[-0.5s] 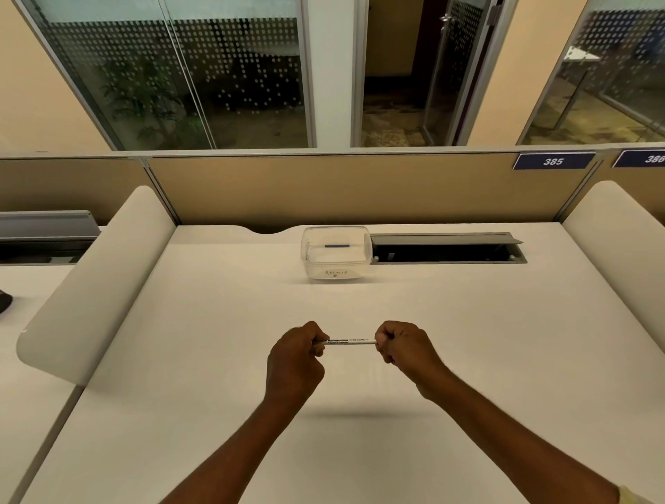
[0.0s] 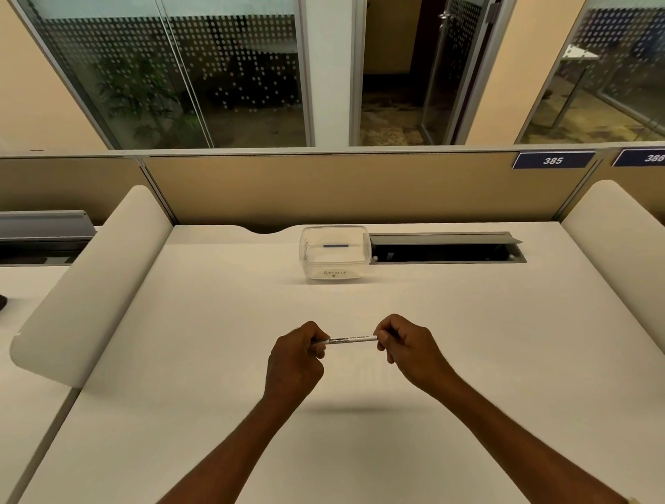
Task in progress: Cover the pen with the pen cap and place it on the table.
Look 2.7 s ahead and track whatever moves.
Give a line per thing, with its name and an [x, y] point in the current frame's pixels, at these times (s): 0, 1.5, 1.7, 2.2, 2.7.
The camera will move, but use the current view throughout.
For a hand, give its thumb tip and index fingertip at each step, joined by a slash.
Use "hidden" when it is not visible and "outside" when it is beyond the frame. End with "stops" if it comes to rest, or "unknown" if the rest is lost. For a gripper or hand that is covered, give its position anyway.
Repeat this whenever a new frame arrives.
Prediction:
white pen with black cap: [352, 340] [358, 318] [360, 315] [359, 308] [356, 316]
left hand: [306, 354]/[323, 348] [323, 328]/[333, 315] [320, 321]/[326, 310] [324, 313]/[328, 306] [323, 317]/[330, 312]
right hand: [384, 334]/[381, 341] [384, 322]/[381, 317] [386, 319]/[384, 314] [383, 312]/[380, 308] [380, 318]/[377, 316]

